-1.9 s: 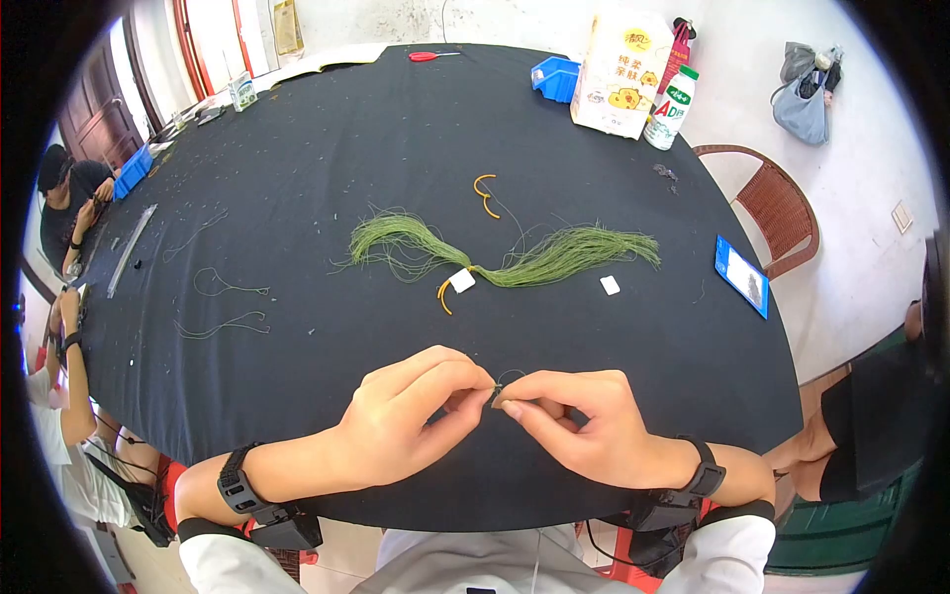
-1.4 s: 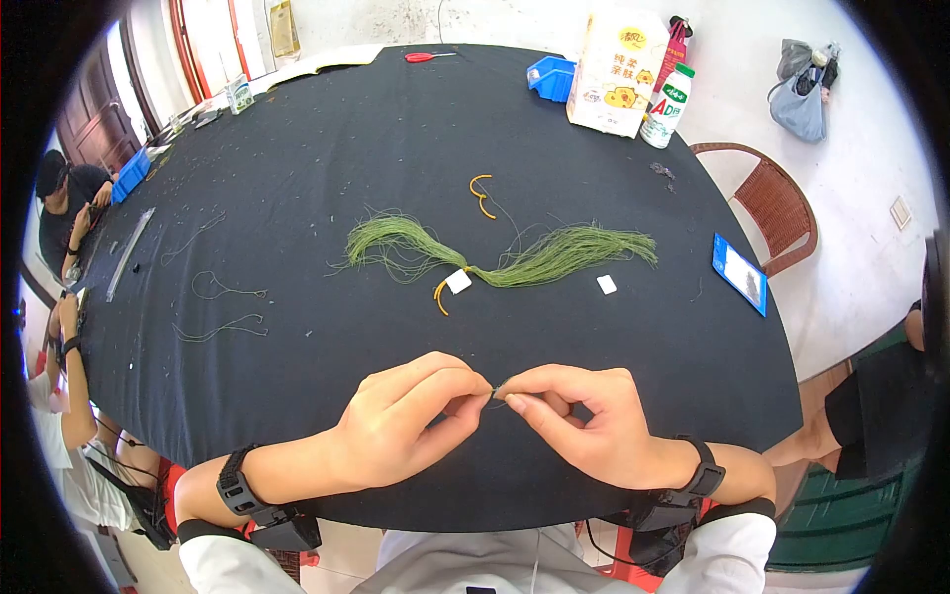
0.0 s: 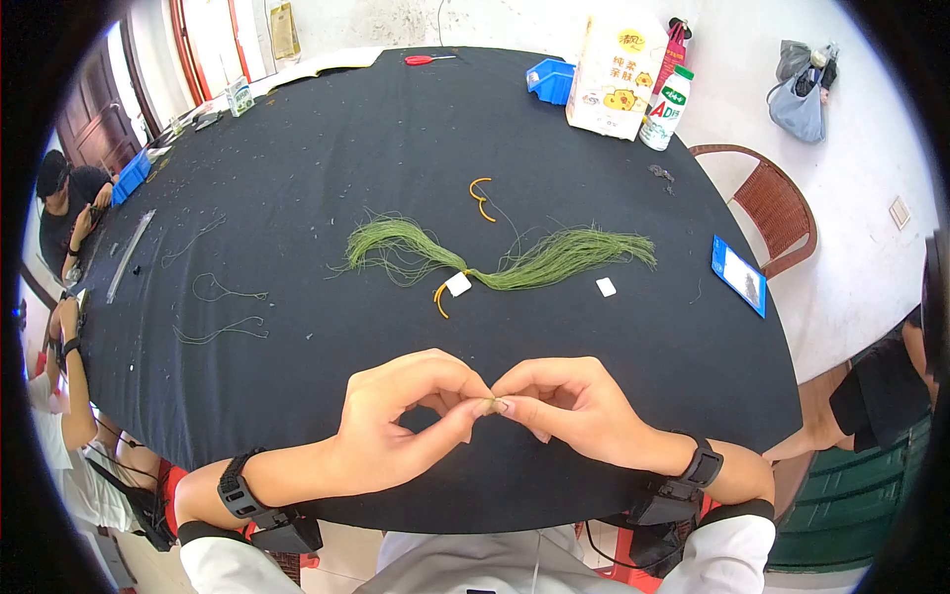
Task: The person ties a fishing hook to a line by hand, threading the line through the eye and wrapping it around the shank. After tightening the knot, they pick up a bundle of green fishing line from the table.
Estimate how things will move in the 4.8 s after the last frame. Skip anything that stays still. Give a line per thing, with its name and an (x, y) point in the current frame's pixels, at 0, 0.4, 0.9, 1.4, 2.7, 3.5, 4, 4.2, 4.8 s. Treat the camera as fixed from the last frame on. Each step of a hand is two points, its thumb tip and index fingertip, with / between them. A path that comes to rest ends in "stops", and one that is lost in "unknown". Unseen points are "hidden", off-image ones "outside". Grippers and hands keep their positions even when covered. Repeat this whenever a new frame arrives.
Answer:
small metal fishing hook: (491, 402) (489, 390) (496, 397) (504, 413) (503, 413) (502, 421) (494, 406) (494, 399) (507, 414)
single strand of green fishing line: (494, 404) (493, 388) (518, 385) (512, 391) (501, 399) (499, 412) (493, 403) (501, 399) (509, 401)
right hand: (503, 407)/(486, 405) (494, 422)/(475, 422) (514, 424)/(512, 411) (525, 386)/(524, 371) (521, 396)/(513, 384) (512, 407)/(500, 398) (499, 437)/(483, 421) (501, 439)/(488, 434) (529, 409)/(526, 397)

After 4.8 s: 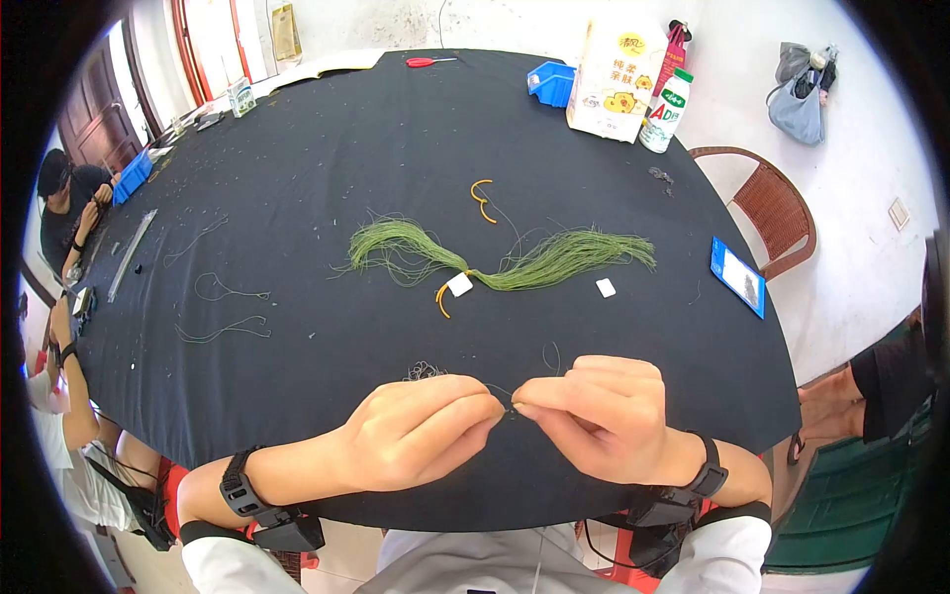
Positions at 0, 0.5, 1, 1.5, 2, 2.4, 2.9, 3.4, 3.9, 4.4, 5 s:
small metal fishing hook: (508, 411) (504, 419) (495, 395) (508, 422) (513, 422) (507, 413) (497, 400) (509, 418) (506, 422) (501, 402) (513, 432)
single strand of green fishing line: (511, 398) (501, 413) (494, 410) (515, 402) (514, 400) (506, 400) (496, 410) (515, 407) (503, 416) (499, 418) (518, 413)
left hand: (478, 419)/(489, 402) (481, 421)/(489, 403) (472, 403)/(475, 386) (476, 430)/(491, 412) (487, 427)/(494, 415) (479, 420)/(487, 402) (472, 405)/(478, 392) (478, 421)/(489, 411) (479, 424)/(487, 409) (472, 410)/(480, 395) (482, 430)/(493, 421)
right hand: (530, 407)/(527, 394) (509, 410)/(493, 404) (501, 442)/(491, 437) (536, 392)/(529, 382) (525, 387)/(519, 374) (518, 394)/(507, 385) (502, 441)/(489, 436) (538, 405)/(533, 391) (515, 410)/(501, 399) (502, 454)/(502, 447) (538, 404)/(531, 386)

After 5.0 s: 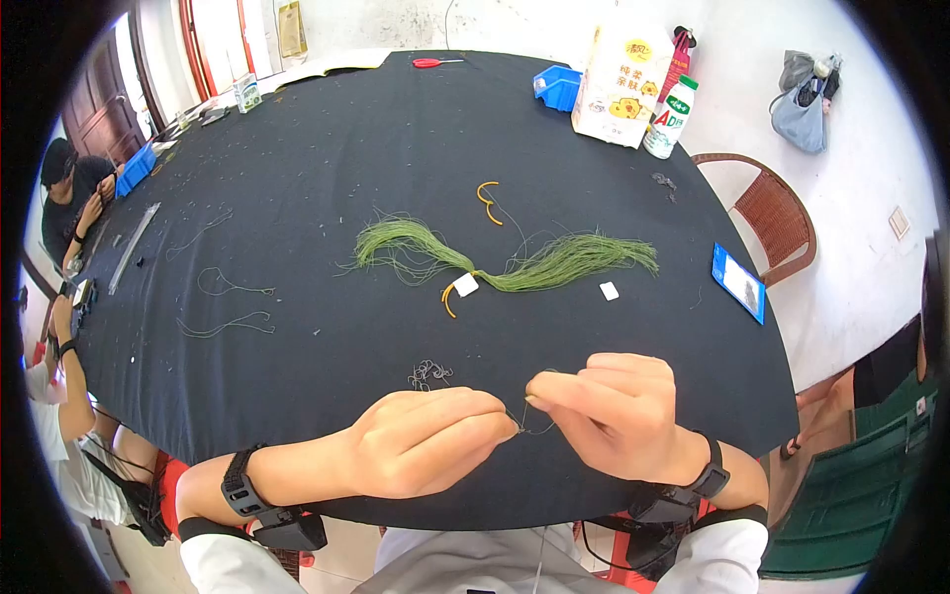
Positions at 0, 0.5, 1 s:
small metal fishing hook: (520, 431) (507, 418) (504, 401)
single strand of green fishing line: (525, 411) (511, 419) (503, 410)
left hand: (489, 428)/(501, 419) (484, 418)/(493, 405) (478, 404)/(485, 395)
right hand: (545, 403)/(539, 385) (510, 426)/(500, 416) (502, 440)/(499, 425)

